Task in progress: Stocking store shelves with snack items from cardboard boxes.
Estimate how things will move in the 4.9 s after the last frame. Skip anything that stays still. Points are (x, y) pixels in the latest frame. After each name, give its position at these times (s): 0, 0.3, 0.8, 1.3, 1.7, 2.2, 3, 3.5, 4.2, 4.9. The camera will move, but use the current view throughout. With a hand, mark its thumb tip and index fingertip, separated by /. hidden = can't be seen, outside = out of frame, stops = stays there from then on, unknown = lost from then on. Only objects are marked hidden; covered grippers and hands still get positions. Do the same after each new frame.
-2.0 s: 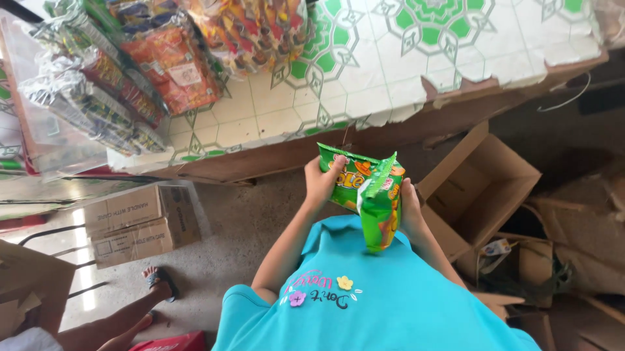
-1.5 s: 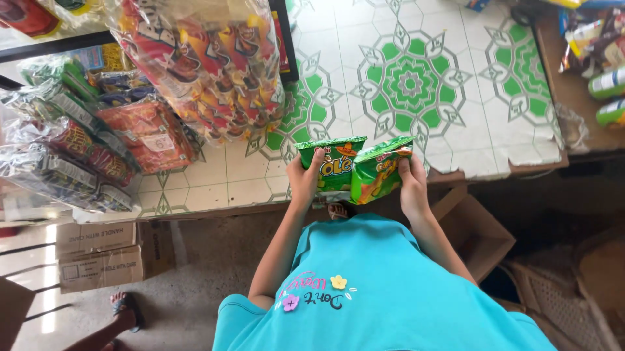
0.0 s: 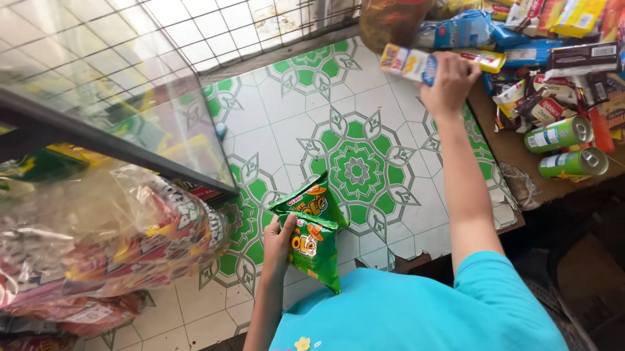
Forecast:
dark green Oishi Olé snack bag: (312, 202) (314, 201) (322, 193) (310, 195) (261, 103) (232, 75) stops
dark green Oishi Olé snack bag: (312, 249) (314, 247) (335, 238) (315, 228) (322, 226) (299, 215) (267, 135) (231, 99) stops
white and blue snack box: (408, 64) (537, 41) (526, 71) hidden hidden hidden hidden hidden hidden hidden
left hand: (292, 216)/(296, 215) (292, 215)/(298, 214) (313, 213)/(310, 206) (284, 210)/(290, 215) (295, 211)/(298, 216) (259, 199)/(271, 206) (239, 166)/(232, 159) (248, 197)/(258, 191) (256, 209)/(266, 204) (327, 338)/(334, 331)
right hand: (416, 84)/(433, 57) (517, 63)/(589, 40) (336, 202)/(332, 173) (311, 203)/(313, 185) (263, 103)/(267, 86) (231, 71)/(240, 60) (269, 117)/(269, 118) (225, 78)/(228, 79) (228, 138)/(224, 130) (383, 306)/(380, 298)

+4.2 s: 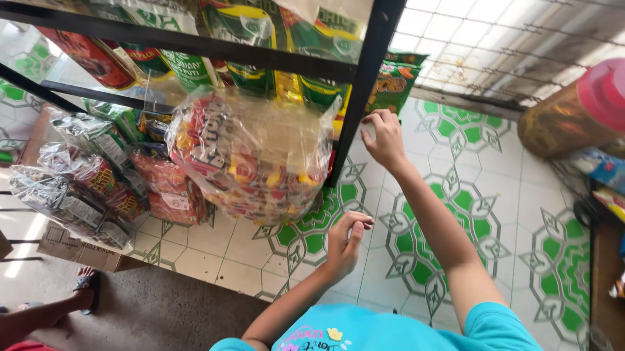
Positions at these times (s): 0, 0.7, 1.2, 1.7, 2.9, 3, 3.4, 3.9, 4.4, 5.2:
left hand: (360, 221)/(369, 221) outside outside outside outside outside outside outside outside outside
right hand: (364, 130)/(366, 121) outside outside outside outside outside outside outside outside outside

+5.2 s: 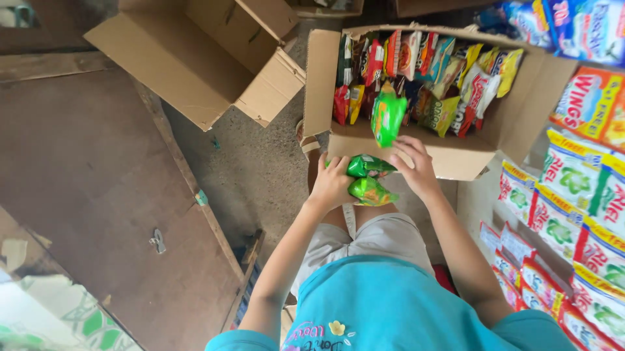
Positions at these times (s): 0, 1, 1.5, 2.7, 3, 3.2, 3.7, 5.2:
light green corn chip bag: (371, 192) (348, 177) (192, 269) outside outside outside outside outside
dark green Oishi Olé snack bag: (369, 167) outside outside outside outside outside outside outside
left hand: (355, 203)/(349, 183) (279, 260)/(289, 233) (145, 298)/(158, 294) outside/(4, 287) outside outside outside outside
right hand: (390, 160)/(390, 149) (358, 160)/(354, 136) (176, 256)/(180, 249) outside outside outside outside outside

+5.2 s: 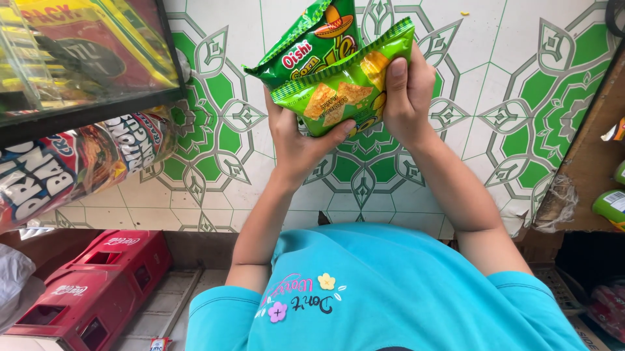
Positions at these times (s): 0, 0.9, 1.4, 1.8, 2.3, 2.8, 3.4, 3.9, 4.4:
light green corn chip bag: (347, 90) (345, 92) (344, 92) (343, 91) (344, 91) (342, 89) (304, 81) (315, 59) (314, 44)
dark green Oishi Olé snack bag: (305, 47) (308, 51) (309, 52) (311, 52) (311, 51) (310, 50) (251, 35) outside outside
left hand: (352, 123)/(314, 84) (352, 125)/(315, 87) (352, 126)/(312, 86) (351, 127)/(312, 87) (351, 127)/(314, 89) (349, 127)/(315, 91) (264, 94)/(250, 62) unknown
right hand: (397, 62)/(382, 60) (396, 64)/(380, 63) (397, 64)/(380, 61) (398, 64)/(380, 60) (398, 63)/(379, 60) (398, 62)/(379, 60) (316, 112)/(335, 36) (318, 86)/(337, 46) (321, 78)/(338, 31)

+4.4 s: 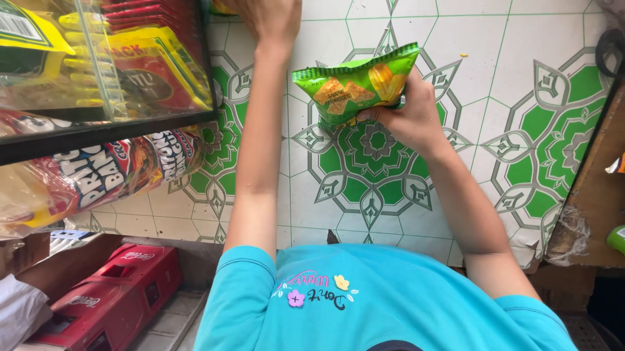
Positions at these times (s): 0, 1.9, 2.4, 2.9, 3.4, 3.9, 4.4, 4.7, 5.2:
light green corn chip bag: (355, 86) hidden hidden (323, 38) (294, 0) outside outside (283, 4) outside
dark green Oishi Olé snack bag: (225, 7) hidden hidden hidden outside stops

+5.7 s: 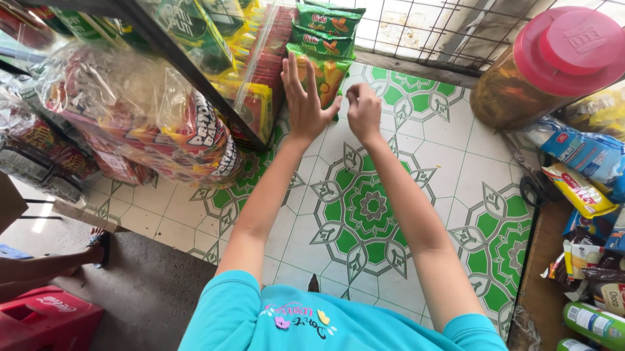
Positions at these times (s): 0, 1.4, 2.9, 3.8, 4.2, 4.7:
light green corn chip bag: (320, 78) (303, 81) (255, 129) hidden hidden hidden
left hand: (340, 94)/(301, 60) (316, 86)/(276, 59) (230, 233)/(186, 218) outside outside outside
right hand: (349, 94)/(348, 92) (323, 95)/(330, 69) (220, 260)/(214, 247) outside outside outside

